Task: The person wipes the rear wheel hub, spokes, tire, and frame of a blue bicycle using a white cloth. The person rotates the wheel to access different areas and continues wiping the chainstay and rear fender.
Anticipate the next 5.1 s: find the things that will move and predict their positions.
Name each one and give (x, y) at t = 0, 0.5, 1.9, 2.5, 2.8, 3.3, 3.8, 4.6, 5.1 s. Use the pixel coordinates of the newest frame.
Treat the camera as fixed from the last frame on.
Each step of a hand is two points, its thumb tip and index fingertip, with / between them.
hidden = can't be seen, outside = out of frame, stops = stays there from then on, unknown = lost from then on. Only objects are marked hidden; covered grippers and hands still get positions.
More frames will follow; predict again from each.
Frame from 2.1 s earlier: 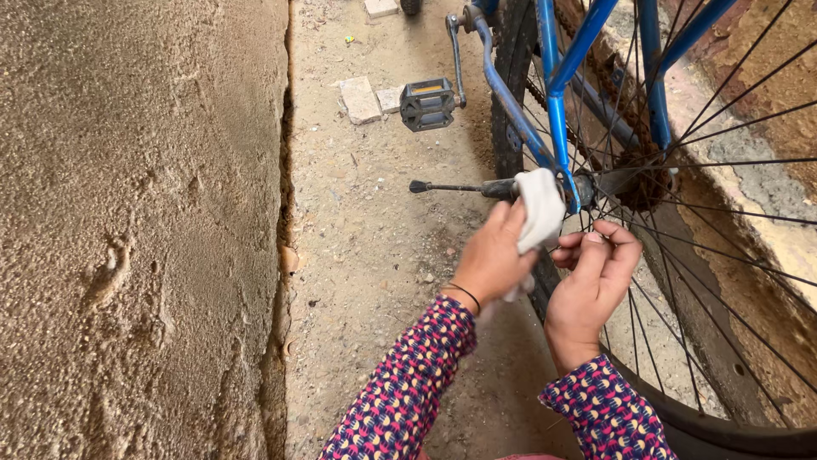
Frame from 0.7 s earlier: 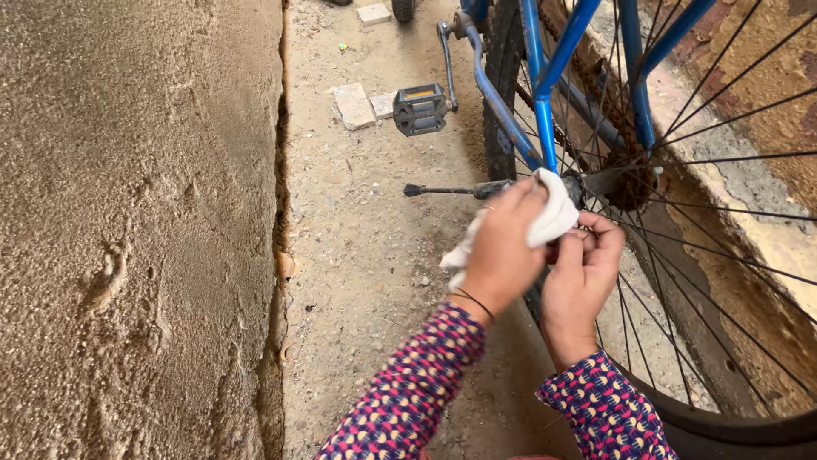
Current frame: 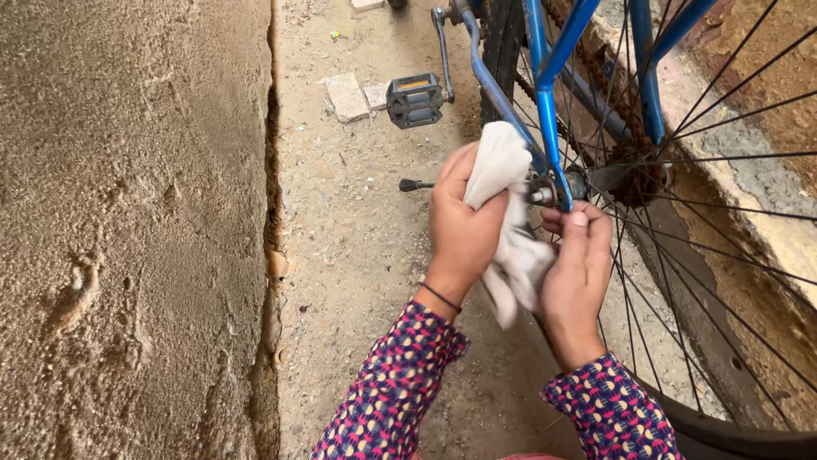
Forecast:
white cloth: (508, 217) (479, 192) (486, 226) (509, 188) (455, 193) (462, 188) (489, 176) (481, 190) (480, 210)
left hand: (500, 191)/(505, 151) (476, 212)/(465, 166) (504, 187)/(494, 164) (506, 207)/(522, 177) (461, 201)/(458, 177) (468, 211)/(454, 180) (521, 193)/(526, 166) (508, 208)/(508, 171) (512, 202)/(512, 181)
right hand: (578, 216)/(566, 206) (585, 215)/(566, 207) (583, 214)/(567, 207) (568, 210)/(569, 210) (570, 209)/(567, 208) (574, 213)/(566, 207) (569, 210)/(574, 206) (564, 208)/(573, 204) (564, 205)/(574, 205)

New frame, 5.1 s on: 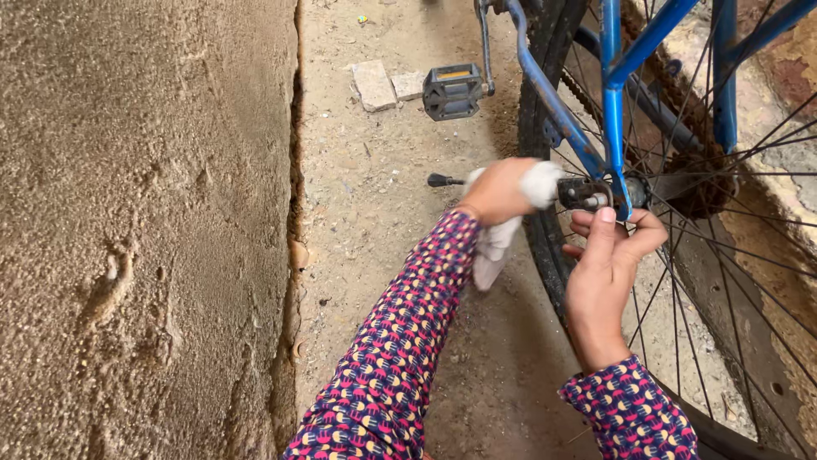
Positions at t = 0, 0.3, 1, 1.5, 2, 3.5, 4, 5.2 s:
white cloth: (508, 211) (463, 194) (464, 189) (461, 228) (445, 226) (480, 182) (454, 195) (493, 204)
left hand: (543, 204)/(544, 182) (487, 208)/(490, 180) (492, 203)/(498, 163) (442, 190)/(449, 172) (430, 194)/(424, 187) (527, 208)/(531, 176) (450, 178)/(444, 172) (560, 199)/(564, 176)
right hand: (610, 211)/(619, 212) (597, 216)/(618, 217) (552, 235)/(594, 215) (538, 238)/(551, 223) (561, 233)/(588, 205) (619, 198)/(578, 195) (608, 199)/(569, 195) (601, 189)/(566, 195)

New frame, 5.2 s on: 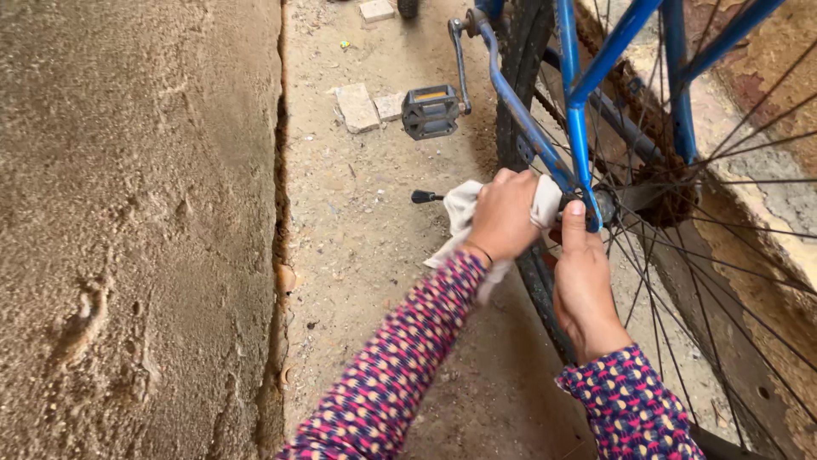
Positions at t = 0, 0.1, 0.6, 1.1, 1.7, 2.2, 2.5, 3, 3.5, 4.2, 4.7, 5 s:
white cloth: (479, 217) (492, 224) (423, 224) (530, 156) (507, 198) (509, 192) (507, 187) (498, 160) (528, 193) (533, 158) (520, 198) (466, 175)
left hand: (542, 210)/(545, 187) (540, 209)/(539, 201) (441, 230)/(441, 225) (551, 89)/(544, 118) (477, 126)/(471, 139) (494, 116)/(507, 132) (496, 119)/(513, 127) (480, 100)/(467, 103) (516, 195)/(528, 190) (544, 110)/(527, 91) (535, 176)/(525, 169) (416, 129)/(427, 127)
right hand: (580, 201)/(548, 206) (579, 203)/(552, 210) (577, 206)/(553, 219) (575, 204)/(541, 215) (572, 205)/(535, 226) (566, 205)/(532, 222) (563, 204)/(526, 233) (567, 204)/(533, 221) (571, 207)/(530, 218) (574, 206)/(539, 213) (572, 209)/(535, 218) (570, 212)/(535, 215)

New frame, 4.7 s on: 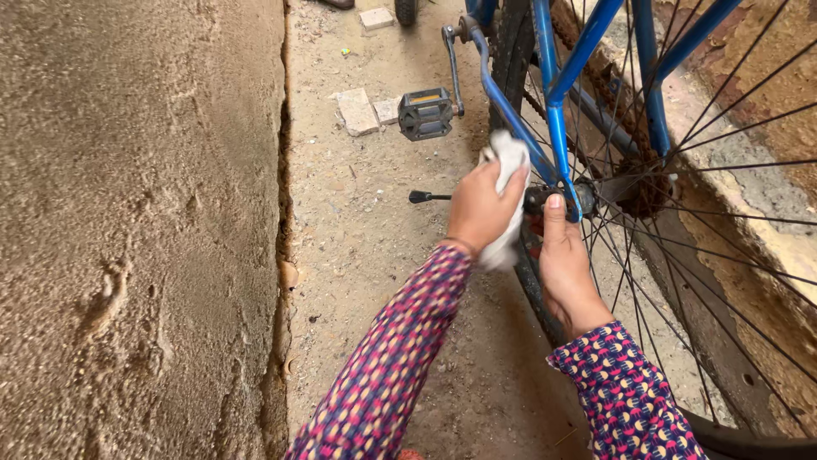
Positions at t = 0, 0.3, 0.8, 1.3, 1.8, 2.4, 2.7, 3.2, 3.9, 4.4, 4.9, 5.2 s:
white cloth: (508, 192) (457, 171) (513, 190) (494, 182) (457, 202) (491, 174) (440, 217) (488, 251) (503, 126) (506, 135) (477, 176) (516, 165)
left hand: (521, 170)/(514, 164) (407, 129)/(419, 127) (497, 110)/(510, 139) (499, 134)/(517, 136) (416, 155)/(436, 155) (498, 196)/(495, 181) (414, 187)/(423, 188) (450, 195)/(440, 176) (530, 97)/(512, 92) (548, 132)/(537, 105) (431, 159)/(436, 153) (529, 133)/(516, 114)
right hand: (555, 201)/(522, 210) (553, 203)/(522, 207) (556, 199)/(525, 199) (551, 198)/(524, 205) (549, 196)/(523, 203) (552, 190)/(524, 211) (555, 199)/(535, 206) (553, 203)/(529, 208) (550, 203)/(518, 219) (551, 205)/(526, 216) (551, 203)/(517, 212) (555, 200)/(518, 230)

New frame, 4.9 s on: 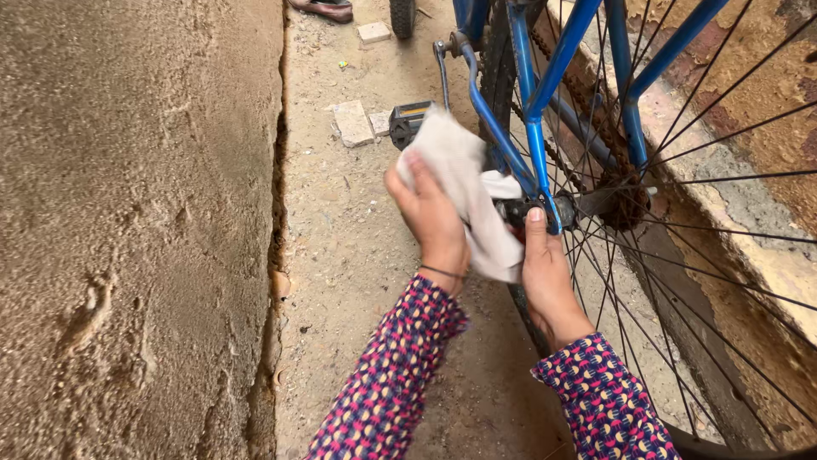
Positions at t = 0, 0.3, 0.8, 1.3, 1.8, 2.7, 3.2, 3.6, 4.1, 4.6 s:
white cloth: (465, 185) (504, 175) (507, 168) (504, 221) (568, 245) (543, 267) (497, 282) (568, 238) (623, 135) (587, 232)
left hand: (419, 168)/(425, 162) (517, 144)/(505, 125) (520, 135)/(496, 116) (498, 192)/(498, 184) (509, 208)/(505, 200) (539, 253)/(535, 243) (502, 186)/(521, 214) (521, 229)/(527, 212) (556, 227)/(531, 157) (547, 236)/(534, 148)
right hand: (537, 213)/(505, 222) (541, 210)/(505, 239) (541, 213)/(505, 227) (542, 213)/(520, 217) (577, 243)/(632, 221) (512, 318)/(534, 303) (487, 297)/(502, 260) (532, 273)/(582, 222) (611, 222)/(614, 153) (568, 279)/(576, 260)

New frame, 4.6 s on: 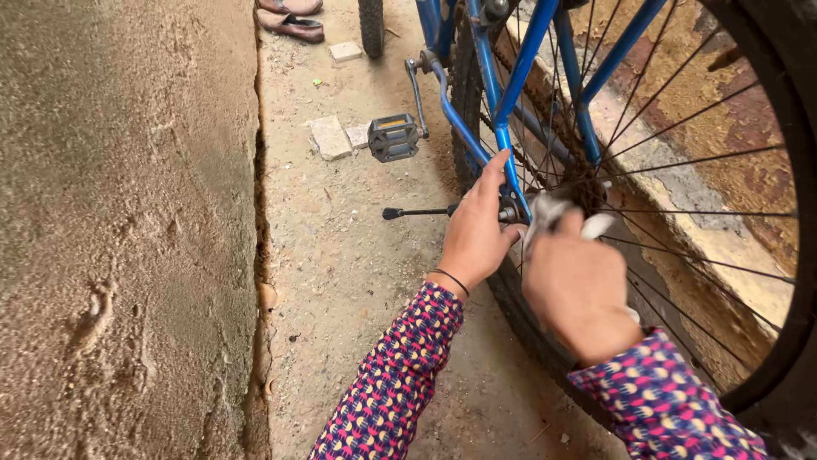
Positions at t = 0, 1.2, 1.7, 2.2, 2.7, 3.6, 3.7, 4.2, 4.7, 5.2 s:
white cloth: (557, 224) (529, 237) (533, 232) (532, 230) (532, 232) (571, 202) (534, 186) (527, 322) (495, 232) (527, 220)
left hand: (520, 229)/(501, 149) (528, 202)/(510, 196) (531, 187)/(512, 193) (514, 180)/(469, 140) (525, 191)/(474, 146) (526, 165)/(527, 169) (518, 140)/(540, 168) (512, 132)/(486, 146) (490, 162)/(466, 184) (573, 158)/(571, 173)
right hand: (542, 268)/(549, 249) (508, 264)/(542, 227) (510, 270)/(544, 237) (513, 258)/(528, 215) (508, 274)/(543, 233) (546, 232)/(586, 187) (525, 218)/(540, 157) (523, 330)/(533, 306) (497, 251)/(508, 212) (495, 257)/(549, 235)

